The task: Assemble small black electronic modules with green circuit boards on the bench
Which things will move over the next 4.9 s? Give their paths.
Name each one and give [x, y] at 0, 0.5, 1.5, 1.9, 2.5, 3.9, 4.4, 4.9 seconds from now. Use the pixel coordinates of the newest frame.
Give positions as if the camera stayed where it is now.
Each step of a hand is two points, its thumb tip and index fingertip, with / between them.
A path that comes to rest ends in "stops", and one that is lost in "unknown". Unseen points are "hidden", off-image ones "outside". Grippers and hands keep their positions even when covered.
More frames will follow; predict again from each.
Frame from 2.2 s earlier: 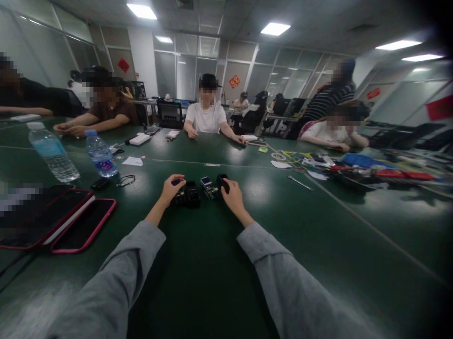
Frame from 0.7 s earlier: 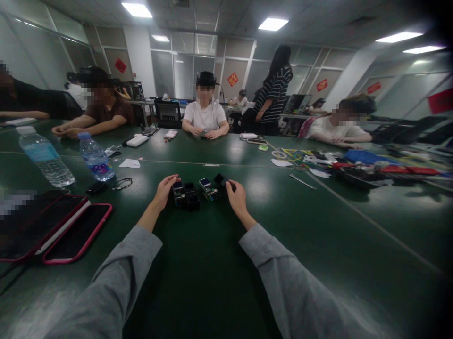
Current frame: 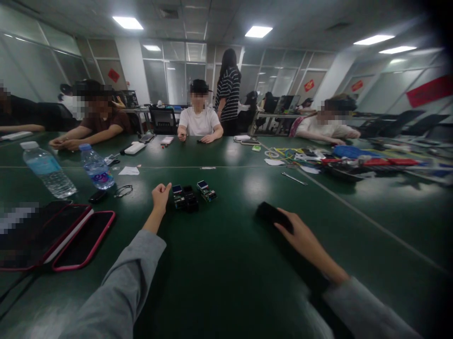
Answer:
black plastic module case: [274, 217] [355, 229] [355, 229] [355, 229] [355, 229] [355, 229] [331, 228] [315, 228]
green circuit board with small display: [206, 190] [206, 190] [211, 192] [212, 193] [205, 196] hidden hidden [325, 219]
right hand: [280, 224]/[280, 209] [312, 214]/[316, 201] [218, 195]/[215, 193] [212, 196]/[215, 193] [210, 197]/[211, 190] unknown

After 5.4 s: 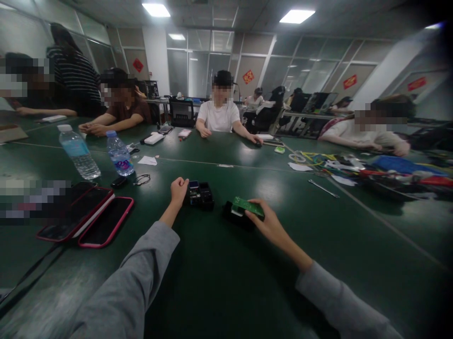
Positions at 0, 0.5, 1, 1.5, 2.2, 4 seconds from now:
black plastic module case: [239, 216] [231, 209] [229, 210] [232, 193] [238, 189] [238, 189]
green circuit board with small display: [248, 207] [236, 202] [232, 206] [233, 190] [239, 184] [239, 184]
black plastic module case: [207, 195] [207, 195] [207, 195] [207, 195] [213, 197] [413, 262]
left hand: [187, 180]/[181, 187] [188, 180]/[181, 186] [188, 180]/[181, 187] [187, 180]/[181, 187] [187, 180]/[181, 187] [188, 183]/[189, 179]
right hand: [248, 212]/[248, 204] [236, 207]/[239, 197] [231, 214]/[231, 199] [236, 199]/[235, 187] [220, 207]/[216, 203] [316, 234]/[320, 215]

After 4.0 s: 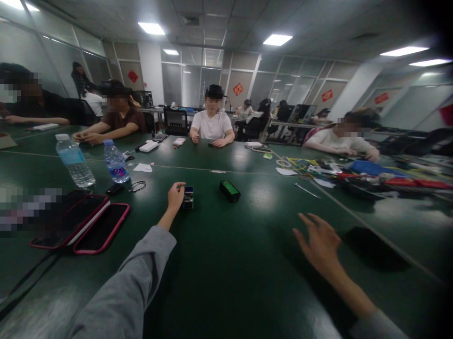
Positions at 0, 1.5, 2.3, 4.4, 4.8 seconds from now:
black plastic module case: [375, 249] [375, 249] [375, 249] [297, 234] [199, 201]
green circuit board with small display: [188, 197] [204, 207] [207, 206] [302, 227] [201, 198]
left hand: [183, 188]/[185, 184] [184, 190]/[190, 192] stops
right hand: [300, 231]/[303, 214] [204, 214]/[204, 202] [206, 210]/[210, 199] [289, 238]/[292, 222] [205, 211]/[205, 199]

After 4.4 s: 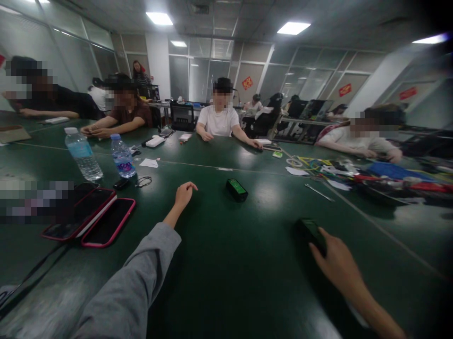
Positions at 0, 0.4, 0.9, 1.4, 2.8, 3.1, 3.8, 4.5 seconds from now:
black plastic module case: [309, 238] [206, 200] [209, 200] [209, 200] [209, 200] [207, 201] [204, 202] [210, 199]
green circuit board with small display: [314, 232] [207, 196] [208, 196] [207, 196] [208, 196] [205, 197] hidden hidden
right hand: [299, 242]/[302, 225] [211, 210]/[211, 197] [211, 210]/[211, 196] [211, 210]/[211, 196] [212, 210]/[212, 195] [211, 210]/[208, 196] [204, 217]/[199, 206] [212, 213]/[208, 195]

